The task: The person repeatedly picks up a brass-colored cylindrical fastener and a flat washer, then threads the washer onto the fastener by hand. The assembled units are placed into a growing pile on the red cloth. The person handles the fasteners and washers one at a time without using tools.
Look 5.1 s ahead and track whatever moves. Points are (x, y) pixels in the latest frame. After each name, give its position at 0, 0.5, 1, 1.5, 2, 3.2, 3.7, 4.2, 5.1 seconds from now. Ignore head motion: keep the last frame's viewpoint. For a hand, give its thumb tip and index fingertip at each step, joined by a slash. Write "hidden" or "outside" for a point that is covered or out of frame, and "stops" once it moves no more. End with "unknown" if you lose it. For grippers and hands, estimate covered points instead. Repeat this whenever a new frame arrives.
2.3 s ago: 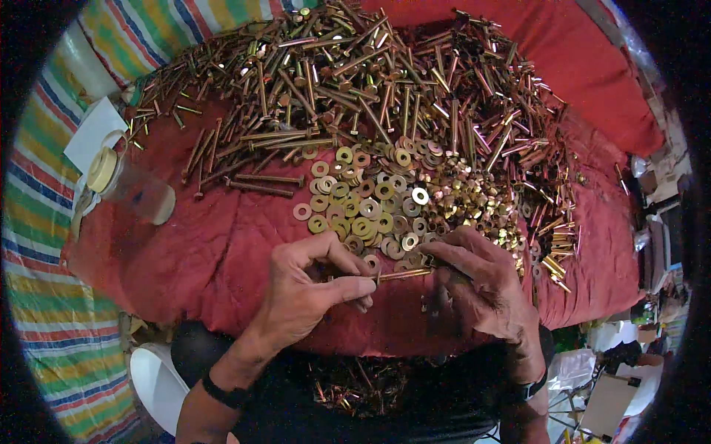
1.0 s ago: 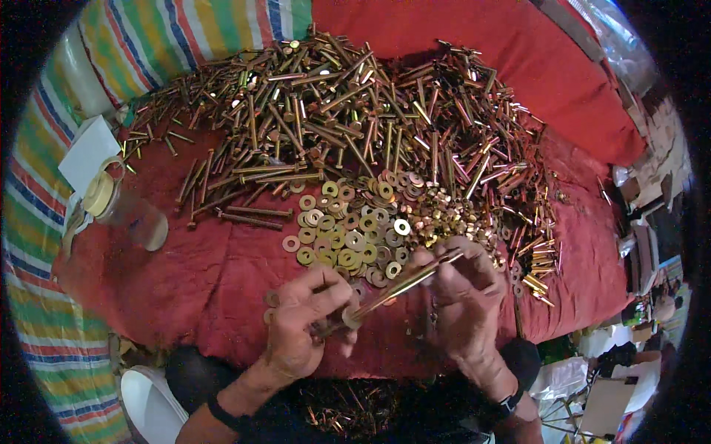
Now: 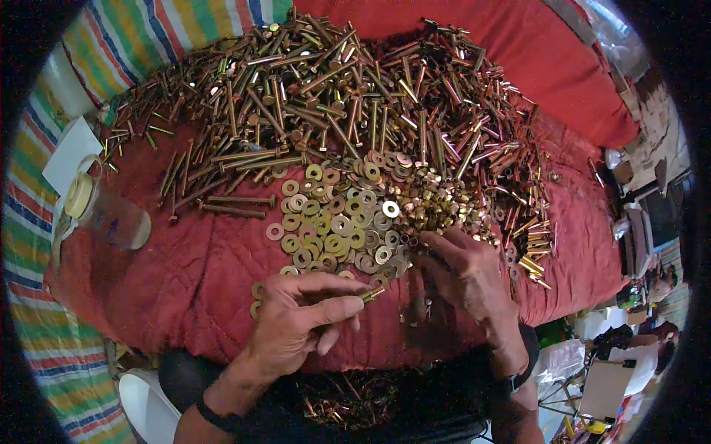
long brass bolt: (347, 303) (346, 303) (349, 311) (356, 318) (361, 313) (367, 323) (366, 322) (366, 322) hidden
brass sleeve tube: (362, 297) (359, 299) (362, 307) (369, 316) (372, 309) (382, 321) (380, 320) (380, 320) hidden
small brass nut: hidden hidden (399, 299) (397, 309) (403, 303) (404, 318) (401, 316) (397, 319) hidden
left hand: (355, 303)/(362, 290) (360, 299)/(362, 291) (355, 303)/(360, 314) (366, 320)/(364, 318) (363, 315)/(363, 312) (370, 321)/(372, 330) (369, 321)/(369, 331) (370, 320)/(370, 328) (310, 271)/(315, 257)
right hand: (427, 264)/(430, 239) (415, 252)/(417, 236) (407, 309)/(397, 286) (397, 319)/(405, 302) (408, 315)/(409, 286) (399, 328)/(407, 307) (399, 332)/(396, 309) (392, 328)/(403, 309) (475, 200)/(477, 199)

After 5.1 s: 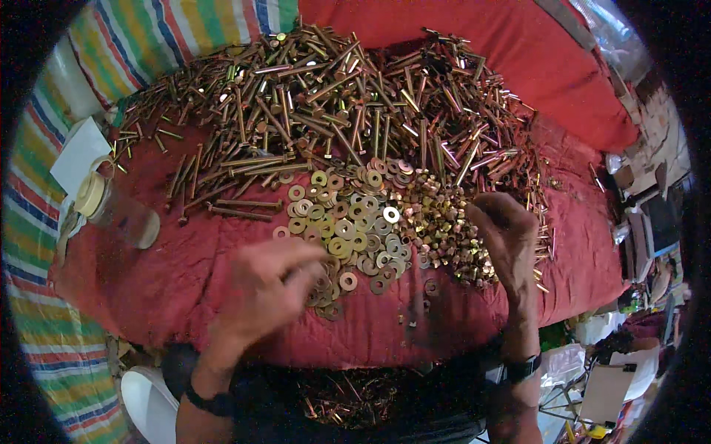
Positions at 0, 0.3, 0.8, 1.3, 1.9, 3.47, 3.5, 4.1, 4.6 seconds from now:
long brass bolt: (249, 203) (249, 203) (258, 218) (263, 234) (327, 273) (372, 306) (376, 308) (340, 338) (381, 290)
brass sleeve tube: hidden hidden (471, 167) (404, 290) (414, 282) (422, 301) (427, 303) (347, 336) (394, 279)
flat brass washer: hidden hidden hidden hidden (338, 266) (379, 305) (382, 307) hidden hidden
left hand: (314, 272)/(320, 259) (248, 202)/(259, 173) (254, 214)/(258, 185) (270, 226)/(269, 212) (337, 289)/(325, 278) (363, 314)/(350, 305) (365, 315)/(353, 306) (362, 290)/(390, 311) (381, 301)/(386, 279)
right hand: (473, 206)/(475, 204) (450, 185)/(455, 163) (464, 177)/(458, 165) (392, 293)/(396, 283) (404, 292)/(411, 286) (424, 320)/(416, 294) (425, 323)/(418, 296) (382, 362)/(367, 338) (450, 267)/(451, 260)

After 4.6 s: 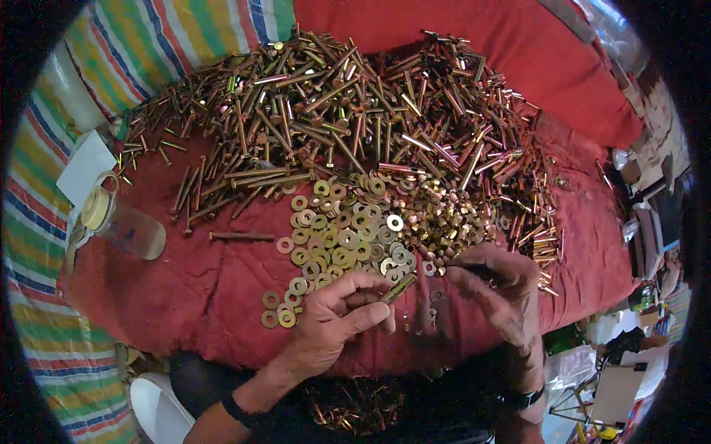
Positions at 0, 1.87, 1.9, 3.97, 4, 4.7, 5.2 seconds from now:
long brass bolt: (384, 300) hidden hidden (388, 331) (388, 332) hidden hidden
brass sleeve tube: (398, 289) hidden hidden (397, 331) stops
long brass bolt: (242, 236) (242, 236) (242, 236) (432, 350) (432, 350) (438, 354) (413, 349)
pinkish metal sleeve tube: (397, 168) (393, 170) (388, 170) (419, 336) (419, 337) (418, 342) (412, 336)
left hand: (385, 311)/(391, 288) (386, 345)/(391, 330) (385, 344)/(393, 328) (385, 338)/(395, 318) (385, 338)/(395, 319) (376, 333)/(384, 318) (383, 337)/(393, 317)
right hand: (455, 275)/(456, 267) (400, 212)/(398, 195) (386, 207)/(383, 188) (439, 371)/(435, 340) (441, 372)/(434, 341) (439, 366)/(430, 357) (451, 367)/(418, 354)

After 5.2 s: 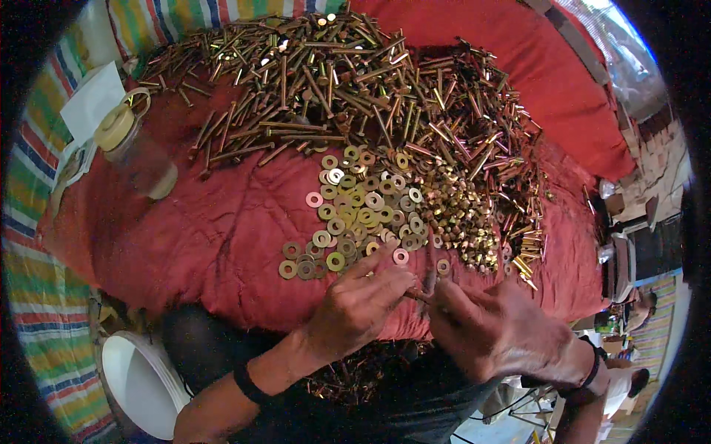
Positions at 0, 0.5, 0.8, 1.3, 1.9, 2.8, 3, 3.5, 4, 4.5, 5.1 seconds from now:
long brass bolt: hidden (390, 277) (391, 278) (382, 273) (370, 265) (387, 263) (388, 270) (383, 287) (395, 292) (387, 281) (389, 286)
brass sleeve tube: (410, 292) (399, 278) (399, 278) (390, 270) (378, 259) (399, 258) (400, 268) (394, 285) (405, 289) (399, 279) (402, 284)
long brass bolt: (435, 302) (438, 293) (466, 297) (376, 240) (281, 181) stops
pinkish metal sleeve tube: (423, 297) (420, 286) (479, 264) (443, 133) (421, 148) stops
small brass nut: hidden hidden hidden hidden hidden (439, 249) (433, 266) (417, 283) (423, 287) (418, 275) (420, 281)
left hand: (396, 297)/(410, 277) (380, 287)/(396, 268) (368, 283)/(398, 266) (382, 281)/(397, 263) (377, 270)/(375, 250) (394, 264)/(392, 261) (393, 273)/(392, 274) (384, 284)/(386, 295) (400, 300)/(394, 287) (394, 286)/(390, 279) (395, 291)/(394, 284)
right hand: (463, 323)/(439, 307) (444, 298)/(439, 283) (469, 296)/(472, 263) (424, 174)/(430, 159) (444, 242)/(441, 222) (444, 253)/(434, 242) (437, 275)/(430, 257) (419, 299)/(416, 274) (426, 282)/(420, 276) (418, 294)/(421, 263) (421, 294)/(428, 269)

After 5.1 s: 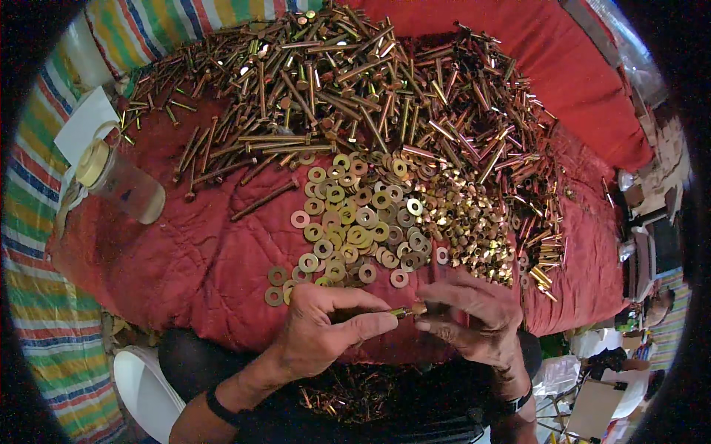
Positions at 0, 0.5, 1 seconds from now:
left hand: (389, 322)/(389, 312) (391, 326)/(390, 318) (390, 334)/(389, 331)
right hand: (419, 323)/(427, 296) (412, 332)/(425, 299) (416, 328)/(420, 314)

